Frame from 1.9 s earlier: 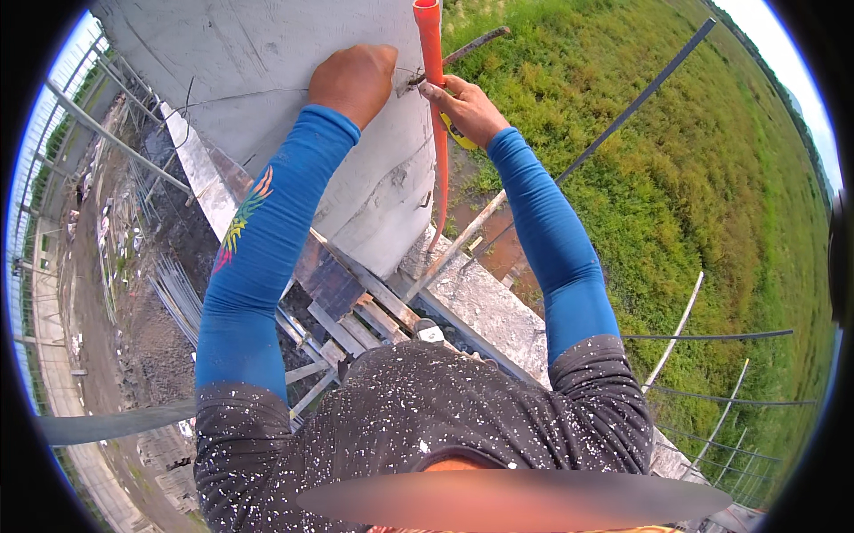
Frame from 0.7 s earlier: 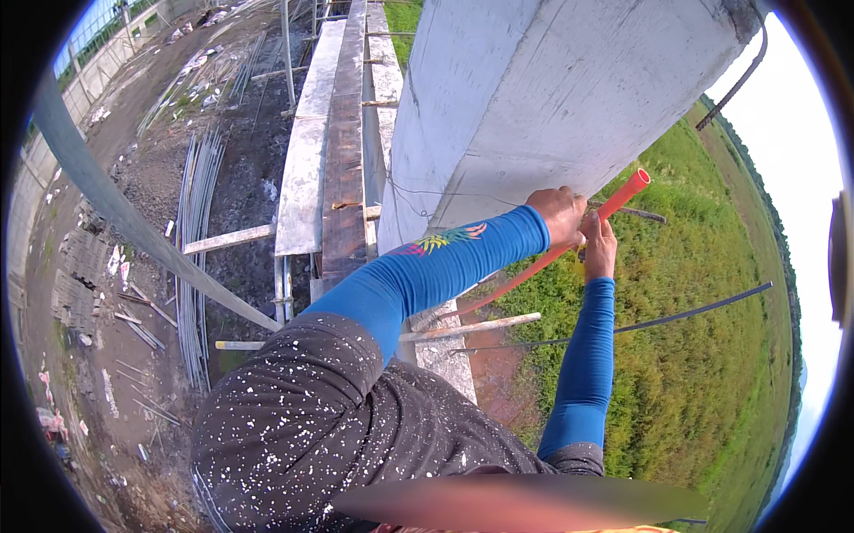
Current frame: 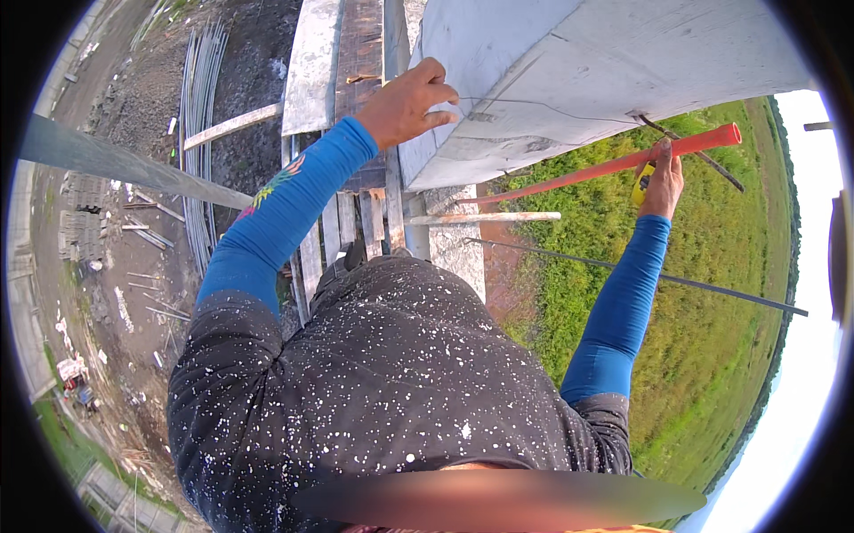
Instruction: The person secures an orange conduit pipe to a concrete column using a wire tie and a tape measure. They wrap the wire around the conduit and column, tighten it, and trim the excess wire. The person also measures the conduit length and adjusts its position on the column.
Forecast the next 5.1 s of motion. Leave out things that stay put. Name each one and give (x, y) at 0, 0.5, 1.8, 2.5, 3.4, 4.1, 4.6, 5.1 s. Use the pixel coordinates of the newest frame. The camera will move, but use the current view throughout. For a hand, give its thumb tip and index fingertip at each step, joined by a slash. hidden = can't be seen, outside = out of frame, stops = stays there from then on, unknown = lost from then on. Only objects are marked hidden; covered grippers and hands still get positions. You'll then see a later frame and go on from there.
yellow tape measure: (643, 184) (642, 182) (648, 201) (642, 197) (638, 193) (642, 197) stops
thin tie wire: (514, 103) (522, 105) (458, 83) (486, 26) (521, 11) outside (576, 10) (517, 46)
left hand: (451, 117)/(457, 89) (459, 120)/(454, 103) (431, 37)/(430, 30) outside outside outside outside outside
right hand: (669, 140)/(656, 146) (666, 140)/(653, 144) (672, 166)/(660, 168) (669, 161)/(651, 163) (669, 159)/(654, 158) (678, 164)/(665, 160) (679, 165)/(665, 162) (679, 157)/(667, 157)

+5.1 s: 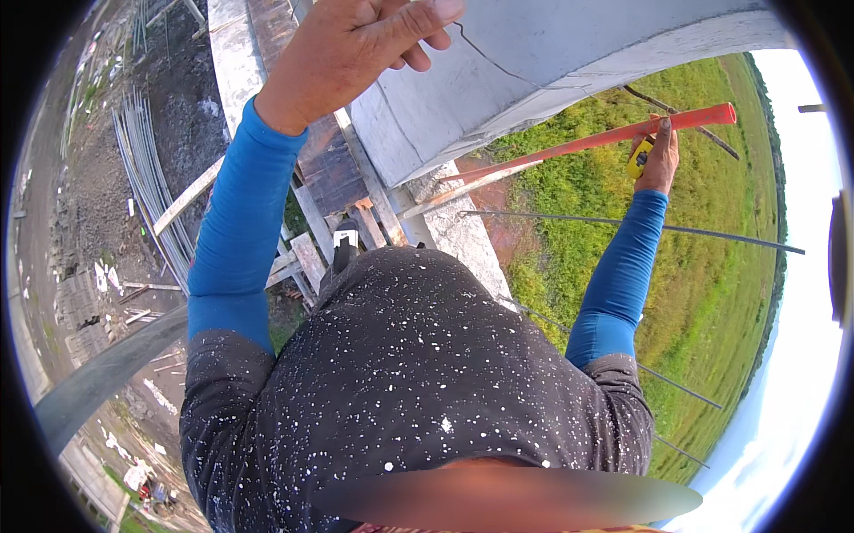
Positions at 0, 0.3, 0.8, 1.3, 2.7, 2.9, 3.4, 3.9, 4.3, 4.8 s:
orange conduit pipe: (600, 139) (596, 141) (597, 141) (598, 139) (620, 139) (618, 140) (611, 132) (611, 132) (616, 131) (626, 131)
yellow tape measure: (640, 157) (640, 154) (644, 157) (647, 162) (638, 151) (640, 153) (634, 142) (613, 160) (594, 176) hidden
thin tie wire: (507, 71) (457, 101) (420, 85) (491, 25) (501, 98) (509, 93) (493, 92) (479, 92) (478, 97) (482, 100)
short dark metal rod: hidden hidden hidden hidden hidden hidden hidden (622, 139) (639, 149) (662, 142)
left hand: (448, 2)/outside (444, 114)/(433, 84) (423, 87)/(444, 96) (469, 42)/(466, 86) (405, 20)/(414, 64) (386, 21)/(400, 73) (369, 23)/(388, 72) outside/(408, 32) outside/(419, 30) outside/(421, 31)
right hand: (667, 119)/(653, 116) (664, 116)/(654, 114) (665, 117)/(657, 116) (669, 122)/(656, 118) (646, 122)/(656, 103) (647, 121)/(653, 103) (630, 113)/(640, 93) (598, 136)/(588, 147) (610, 141)/(599, 143) (624, 131)/(625, 129)

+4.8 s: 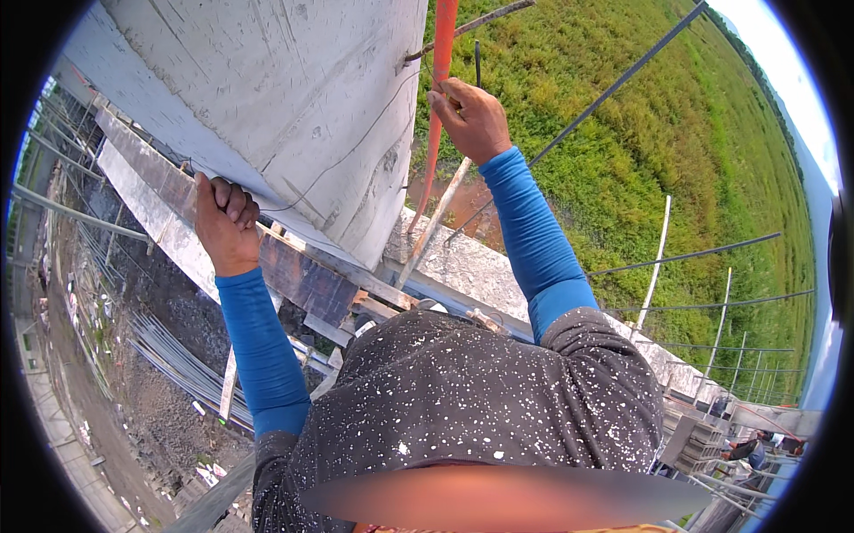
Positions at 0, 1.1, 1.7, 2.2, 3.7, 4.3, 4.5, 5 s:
thin tie wire: (300, 197) (306, 226) (347, 240) (409, 260) (463, 183) (454, 154) (452, 152) (448, 138)
left hand: (197, 175)/(219, 201) (203, 230)/(238, 252) (254, 251)/(288, 271) (385, 289)/(385, 315) (336, 231)/(345, 212) (471, 99)/(449, 65) (453, 91)/(432, 58) (460, 78)/(433, 50)
right hand: (434, 96)/(439, 92) (430, 85)/(438, 78) (431, 84)/(440, 65) (433, 82)/(448, 47) (439, 89)/(458, 49) (433, 102)/(458, 52) (433, 94)/(444, 73) (434, 97)/(444, 93)

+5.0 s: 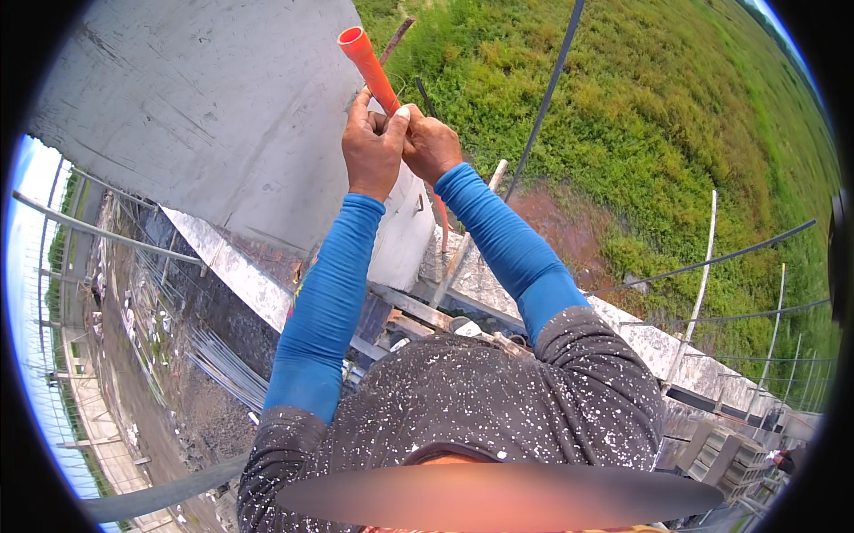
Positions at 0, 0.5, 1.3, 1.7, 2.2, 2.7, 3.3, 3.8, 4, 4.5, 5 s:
orange conduit pipe: (400, 120) (386, 125) (395, 130) (393, 127) (380, 101) (375, 96) (373, 92) (381, 131) (381, 136) (386, 132) (379, 137)
yellow tape measure: hidden hidden hidden hidden (368, 137) (385, 128) (377, 127) (394, 111) (401, 104) (414, 128) (422, 134)
thin tie wire: (407, 167) (374, 136) (355, 105) (363, 109) (354, 110) (358, 106) (354, 108) (360, 103) (362, 104) (363, 151) (356, 192)
short dark metal rod: (426, 99) (407, 99) (404, 85) (431, 90) (394, 92) (416, 83) (410, 82) (430, 75) (432, 63) hidden hidden
left hand: (398, 109)/(371, 88) (370, 110)/(354, 96) (349, 119)/(342, 114) (345, 125)/(346, 115) (339, 113)/(346, 112) (342, 110)/(345, 110) (344, 112)/(354, 107) (347, 111)/(350, 110) (349, 118)/(353, 116) (361, 197)/(357, 184) (346, 275)/(339, 260)
right hand: (392, 128)/(404, 122) (378, 131)/(393, 124) (372, 114)/(388, 107) (383, 123)/(394, 113) (345, 131)/(361, 113) (366, 114)/(373, 108) (357, 115)/(363, 108) (379, 104)/(381, 101) (376, 95)/(386, 94) (401, 81)/(407, 89) (404, 87)/(409, 77)

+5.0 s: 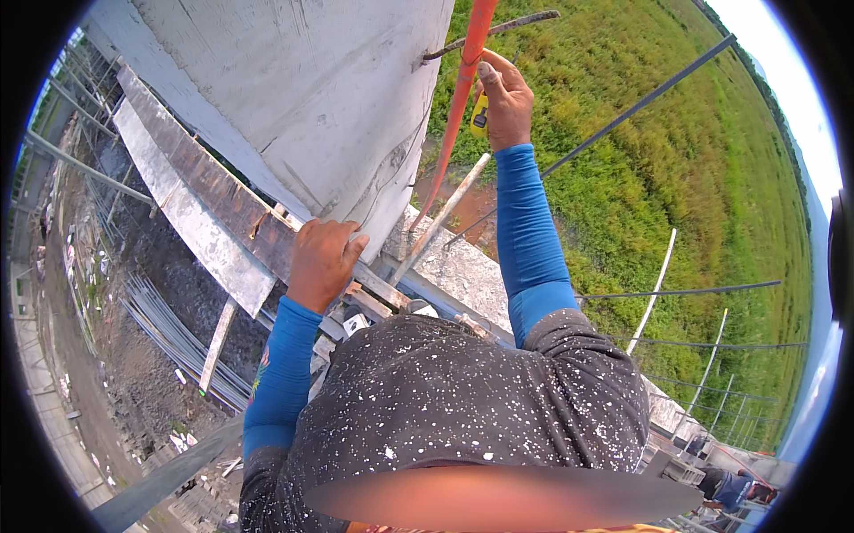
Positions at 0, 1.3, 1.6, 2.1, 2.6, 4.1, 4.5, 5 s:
orange conduit pipe: (459, 104) (474, 116) (468, 90) (461, 81) (585, 214) stops
yellow tape measure: (480, 115) (473, 131) (442, 145) (476, 207) (504, 264) (576, 395) (515, 463) (519, 457)
thin tie wire: (400, 153) (450, 81) (453, 88) (435, 92) (543, 211) stops
short dark metal rod: hidden (530, 81) (502, 88) (494, 86) hidden hidden hidden hidden
left hand: (359, 241)/(352, 223) (442, 98)/(435, 76) (440, 90)/(440, 83) (428, 92)/(434, 87) (416, 134)/(406, 91) (541, 204)/(516, 165) (511, 166)/(484, 151) (548, 347)/(547, 340)
right hand: (484, 63)/(483, 54) (474, 83)/(481, 59) (451, 101)/(483, 65) (447, 103)/(463, 56) (519, 227)/(507, 217) (585, 378)/(579, 376) (527, 446)/(521, 449) (522, 444)/(517, 444)

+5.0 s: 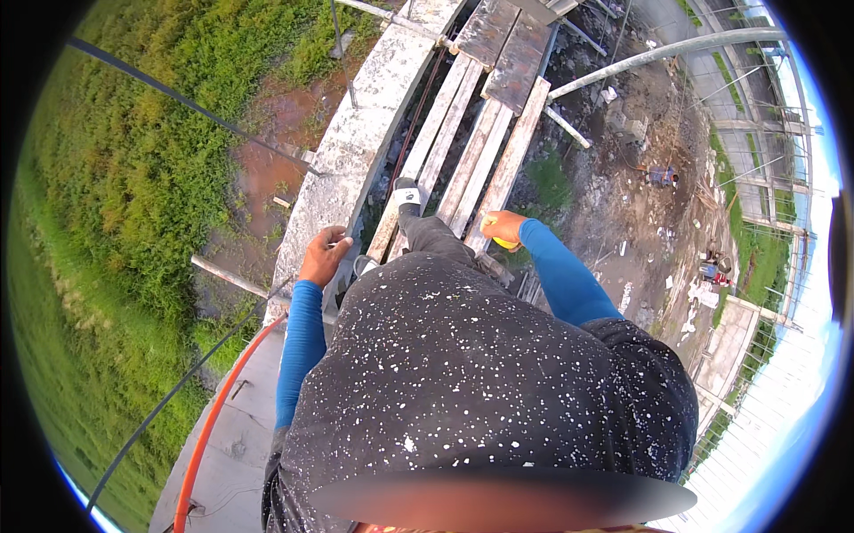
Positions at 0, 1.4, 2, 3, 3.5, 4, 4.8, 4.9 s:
yellow tape measure: (502, 235) (488, 163) (552, 93) outside outside outside outside outside
left hand: (344, 242)/(339, 232) (456, 1)/(450, 2) outside outside outside outside outside outside
right hand: (483, 235)/(484, 234) (487, 147)/(492, 151) (544, 81)/(543, 83) outside outside outside outside outside

